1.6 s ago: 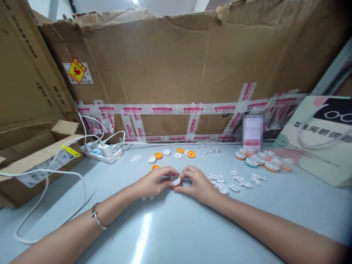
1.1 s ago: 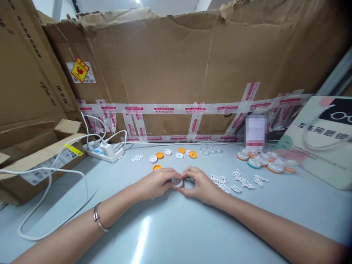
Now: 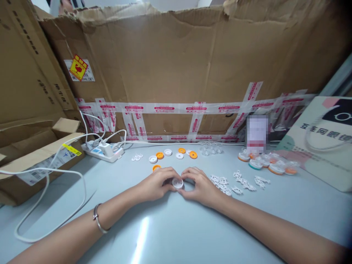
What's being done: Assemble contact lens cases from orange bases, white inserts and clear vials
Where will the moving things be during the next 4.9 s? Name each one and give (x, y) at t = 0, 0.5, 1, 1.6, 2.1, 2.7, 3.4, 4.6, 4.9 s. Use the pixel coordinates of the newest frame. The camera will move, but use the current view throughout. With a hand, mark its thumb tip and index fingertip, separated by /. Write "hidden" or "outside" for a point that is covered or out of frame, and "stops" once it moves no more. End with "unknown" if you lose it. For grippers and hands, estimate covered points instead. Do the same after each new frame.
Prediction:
white lens holder stem: (238, 175) (237, 175) (237, 175) (216, 153) (183, 186) (164, 162) (168, 166) (179, 171) (177, 167)
white lens basket: hidden hidden hidden hidden hidden (223, 178) (203, 164) (182, 170) (180, 167)
left hand: (176, 188)/(182, 184) (177, 189)/(180, 183) (176, 189)/(183, 183) (177, 181)/(181, 171) (182, 191)/(188, 182) (166, 167)/(167, 160) (170, 170)/(171, 158) (184, 178)/(184, 165) (178, 175)/(177, 160)
right hand: (181, 191)/(178, 184) (204, 167)/(203, 165) (238, 173)/(238, 173) (212, 154)/(214, 150) (182, 184)/(185, 181) (222, 175)/(224, 175) (201, 163)/(210, 162) (182, 167)/(179, 162) (182, 166)/(179, 160)

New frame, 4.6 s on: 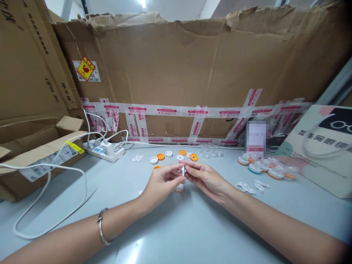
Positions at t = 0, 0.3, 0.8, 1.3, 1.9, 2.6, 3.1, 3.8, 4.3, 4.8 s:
white lens holder stem: (182, 171) (181, 167) (182, 172) (181, 171) (180, 174) (183, 178) (180, 180) (178, 172) (179, 173) (181, 175)
white lens basket: (184, 170) (183, 167) (183, 171) (182, 170) (181, 174) (184, 176) (181, 180) (178, 172) (178, 174) (178, 177)
left hand: (186, 178)/(186, 165) (181, 175)/(180, 160) (183, 178)/(184, 167) (184, 178)/(184, 174) (184, 182)/(186, 166) (187, 187)/(187, 175) (186, 186)/(187, 170) (181, 179)/(180, 166) (182, 182)/(183, 168) (182, 184)/(184, 169)
right hand: (184, 167)/(181, 162) (185, 166)/(182, 161) (184, 168)/(183, 165) (183, 171)/(181, 167) (183, 169)/(178, 166) (183, 173)/(178, 172) (182, 172)/(180, 168) (204, 170)/(207, 171) (206, 192)/(207, 191) (215, 200)/(214, 196)

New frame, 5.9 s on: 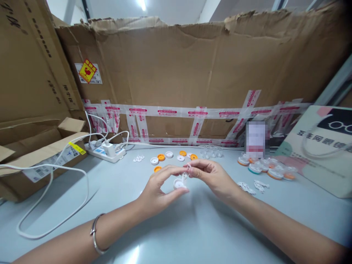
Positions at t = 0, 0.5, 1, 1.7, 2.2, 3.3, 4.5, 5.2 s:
white lens basket: (188, 167) (186, 174) (185, 178) (182, 175) (185, 174) (179, 179) hidden (180, 179)
left hand: (186, 189)/(189, 171) (186, 186)/(186, 170) (185, 185)/(187, 174) (182, 182)/(184, 174) (186, 185)/(186, 172) (180, 180)/(183, 180) (180, 181)/(180, 183) (160, 163)/(160, 160)
right hand: (188, 169)/(185, 166) (185, 170)/(186, 169) (184, 173)/(185, 177) (179, 181)/(181, 176) (181, 176)/(181, 177) (178, 190)/(179, 179) stops

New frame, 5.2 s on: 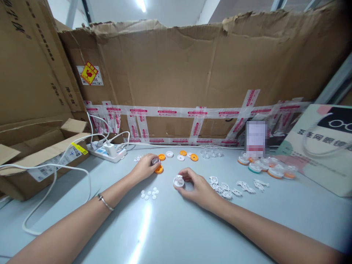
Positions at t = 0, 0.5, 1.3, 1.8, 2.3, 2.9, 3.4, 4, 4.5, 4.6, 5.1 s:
orange round base: (179, 186) (179, 186) (179, 186) (178, 187) (178, 186) (178, 184) (181, 178) (185, 187) (184, 187) (184, 187) (183, 183)
white lens holder stem: (179, 179) (179, 179) (179, 179) (178, 179) (177, 178) (178, 177) (182, 170) (185, 175) (186, 176) (187, 176) (183, 174)
white lens basket: (179, 179) (179, 179) (179, 179) hidden hidden hidden hidden (185, 175) (185, 176) (186, 176) (183, 174)
white lens basket: (180, 178) (180, 179) (180, 179) hidden hidden hidden (183, 170) (186, 175) (187, 175) (187, 176) (184, 173)
clear plastic vial: (221, 154) (220, 153) (220, 151) (180, 174) (178, 176) (178, 176) (182, 169) (185, 172) (186, 169) (186, 169) (184, 171)
left hand: (160, 163)/(161, 160) (160, 163)/(161, 162) (175, 181)/(173, 172) (180, 191)/(175, 180) (179, 188)/(179, 181) (180, 187)/(180, 181) (185, 178)/(184, 173) (184, 185)/(188, 179) (185, 186)/(189, 179) (185, 186)/(190, 180) (183, 183)/(187, 176)
right hand: (179, 188)/(179, 177) (205, 154)/(204, 150) (219, 149)/(218, 145) (183, 178)/(178, 172) (182, 181)/(178, 179) (180, 182)/(179, 180) (184, 169)/(187, 167) (189, 172)/(187, 169) (189, 169)/(186, 166) (190, 169)/(187, 166) (187, 170)/(184, 166)

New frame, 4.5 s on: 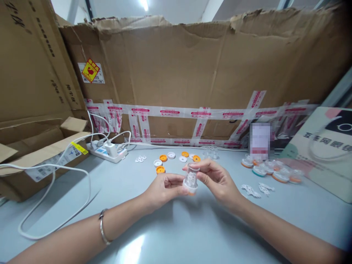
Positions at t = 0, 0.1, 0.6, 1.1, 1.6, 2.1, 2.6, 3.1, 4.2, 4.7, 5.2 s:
orange round base: (189, 191) (189, 192) (188, 186) (187, 189) (185, 182) (185, 180) (185, 180) (186, 183) hidden hidden hidden
white round insert: (189, 187) (190, 187) (188, 183) (187, 185) (185, 179) (186, 176) (186, 177) (187, 178) hidden hidden hidden
white lens holder stem: (191, 180) (192, 180) (188, 177) (188, 180) (186, 172) (187, 171) (189, 169) (189, 171) hidden hidden hidden
white lens basket: (190, 180) (191, 180) (188, 177) (188, 180) (186, 172) (187, 171) (188, 169) (188, 171) hidden hidden hidden
white lens basket: (191, 179) (192, 179) (189, 176) (189, 179) (187, 171) (188, 170) (190, 169) (189, 170) hidden hidden hidden
left hand: (191, 191)/(194, 183) (191, 191)/(195, 184) (189, 188)/(193, 180) (190, 190)/(195, 184) (185, 180)/(188, 178) (186, 180)/(189, 172) (185, 182)/(182, 171) (185, 183)/(184, 172) (181, 181)/(184, 176) (137, 156)/(137, 155) (140, 157)/(141, 159)
right hand: (196, 173)/(193, 170) (197, 173)/(193, 169) (194, 174)/(190, 170) (193, 180)/(192, 177) (189, 176)/(184, 163) (188, 181)/(186, 162) (188, 179)/(190, 160) (190, 179)/(189, 161) (235, 162)/(234, 154) (236, 160)/(235, 156) (231, 154)/(230, 151)

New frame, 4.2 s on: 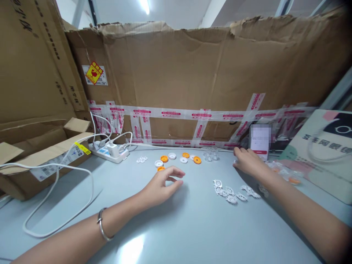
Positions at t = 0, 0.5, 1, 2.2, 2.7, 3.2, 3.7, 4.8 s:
orange round base: (197, 160) (197, 160) (197, 160) (198, 161) (199, 163) (209, 205) (213, 242) (208, 238)
small white plastic piece: (138, 161) (138, 160) hidden hidden (193, 200) (203, 227) hidden (202, 222)
left hand: (183, 181)/(185, 176) (138, 157)/(139, 155) (142, 158)/(143, 160) (194, 202)/(202, 194) (194, 234)/(199, 202) (198, 246)/(204, 212) (197, 252)/(204, 218) (184, 209)/(190, 204)
right hand: (235, 163)/(234, 156) (236, 161)/(235, 158) (231, 156)/(230, 153) (202, 162)/(197, 157) (196, 164)/(193, 159) (200, 193)/(195, 183) (200, 214)/(194, 203) (199, 215)/(193, 199)

